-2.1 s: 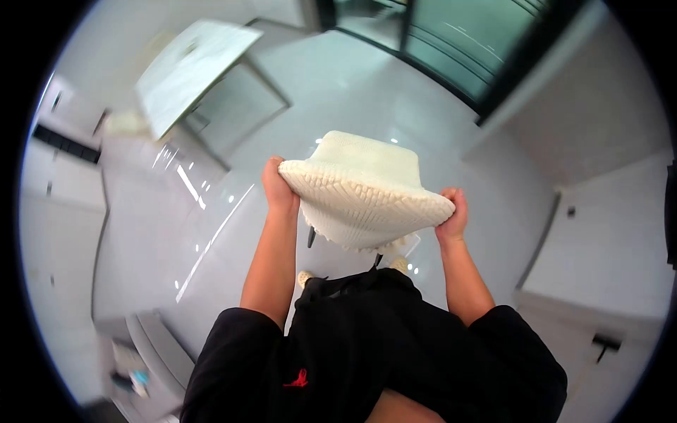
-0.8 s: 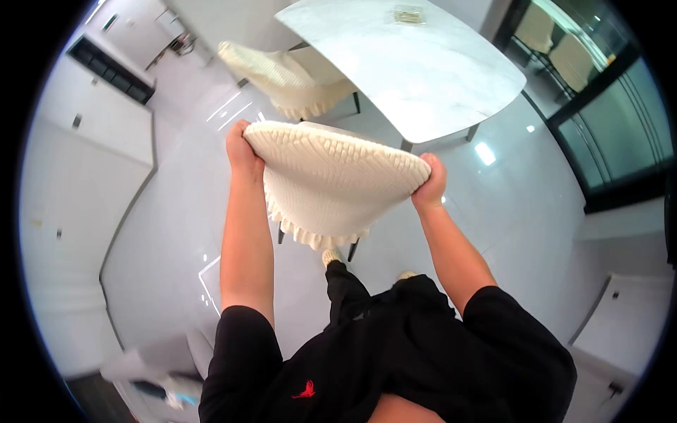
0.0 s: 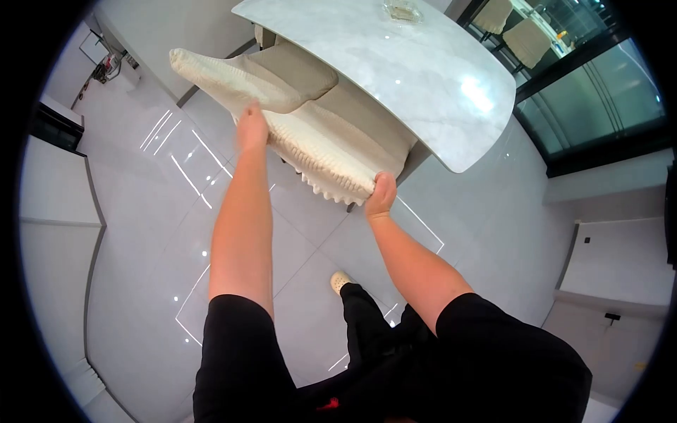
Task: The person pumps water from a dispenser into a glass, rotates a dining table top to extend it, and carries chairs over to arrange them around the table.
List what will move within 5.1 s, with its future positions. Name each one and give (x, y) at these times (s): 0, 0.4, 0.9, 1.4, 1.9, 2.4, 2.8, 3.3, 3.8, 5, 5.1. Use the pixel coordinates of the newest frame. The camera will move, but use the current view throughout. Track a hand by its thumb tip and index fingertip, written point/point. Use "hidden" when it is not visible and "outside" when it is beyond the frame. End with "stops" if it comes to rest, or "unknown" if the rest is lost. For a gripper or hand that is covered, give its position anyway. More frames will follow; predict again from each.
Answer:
cream covered dining chair: (328, 150) (383, 46) stops
cream covered dining chair: (526, 42) (526, 42) (526, 42) (526, 42) (526, 42) (526, 42) (526, 42) (526, 42) (554, 6) outside outside
left hand: (259, 100)/(252, 108) (403, 59)/(386, 34) (644, 128)/(638, 121) (608, 70)/(605, 68) (581, 46)/(578, 45) (547, 5)/(545, 5) outside outside outside outside outside
right hand: (378, 173)/(374, 180) (450, 183)/(447, 187) (652, 152)/(650, 153) (619, 84)/(617, 84) (597, 64)/(595, 64) (568, 15)/(566, 16) (562, 5)/(561, 6) (569, 16)/(567, 16) (568, 22)/(563, 19) outside outside

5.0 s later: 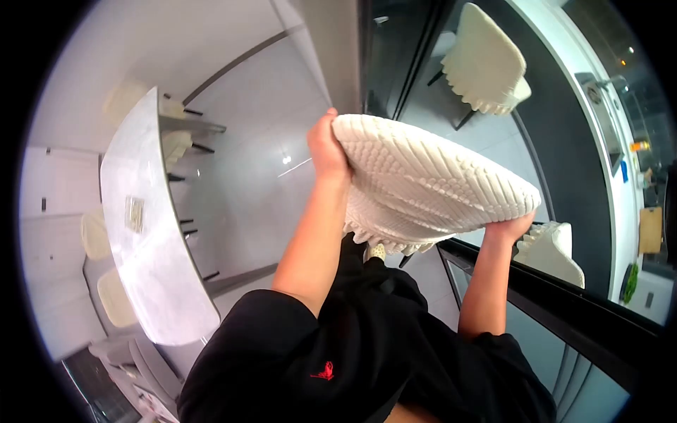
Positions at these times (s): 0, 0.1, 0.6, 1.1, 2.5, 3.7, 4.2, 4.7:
cream covered dining chair: (423, 185) (404, 183) (369, 197) (278, 147) (323, 114) stops
cream covered dining chair: (550, 254) (550, 254) (550, 254) (550, 254) (550, 254) (574, 250) (574, 219) (571, 189)
left hand: (329, 113)/(339, 120) (311, 131)/(323, 135) (323, 272)/(334, 268) (315, 195)/(319, 191) (474, 134)/(472, 137) (581, 250)/(584, 251) (588, 181)/(591, 187) (576, 154)/(581, 154)
right hand: (532, 195)/(522, 178) (528, 186)/(515, 169) (457, 101)/(443, 101) (289, 40)/(279, 55) (500, 136)/(493, 138) (577, 256)/(574, 259) (578, 242)/(576, 244) (581, 235)/(579, 224)

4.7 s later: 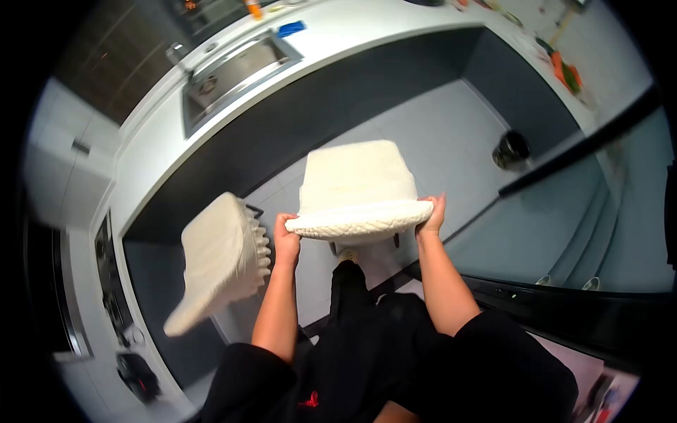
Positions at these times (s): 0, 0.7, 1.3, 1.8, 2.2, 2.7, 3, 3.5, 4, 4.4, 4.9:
cream covered dining chair: (358, 196) outside outside outside outside outside outside outside stops
cream covered dining chair: (220, 259) (220, 259) (220, 259) (220, 259) (220, 259) (220, 259) (220, 259) (220, 259) (220, 259) (220, 259) (209, 211)
left hand: (299, 230)/(296, 219) outside outside outside outside outside outside outside (262, 295)/(253, 290) (166, 252)/(171, 250) (149, 239)/(155, 230)
right hand: (442, 196)/(424, 203) (393, 397)/(375, 396) outside outside outside outside outside outside (249, 240)/(251, 242) (213, 202)/(216, 195) (195, 206)/(193, 192)

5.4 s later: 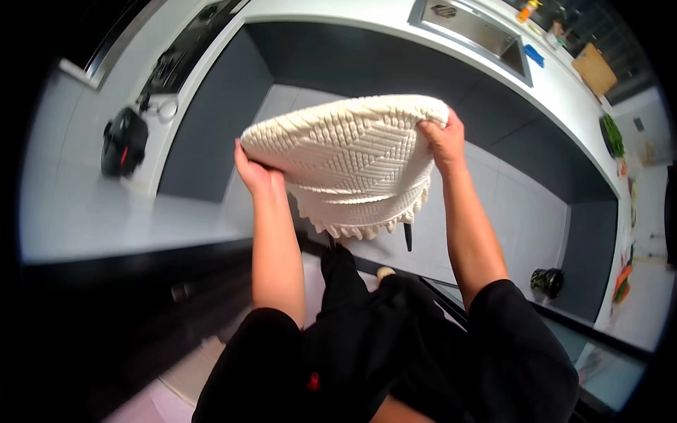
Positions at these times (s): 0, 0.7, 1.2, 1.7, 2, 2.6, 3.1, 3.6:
cream covered dining chair: (349, 159) (376, 288) (386, 407) outside outside outside outside outside
left hand: (237, 146)/(254, 134) (273, 376)/(279, 359) outside outside outside outside outside outside
right hand: (421, 126)/(426, 114) (470, 338)/(474, 297) (521, 414)/(497, 414) outside outside outside outside outside

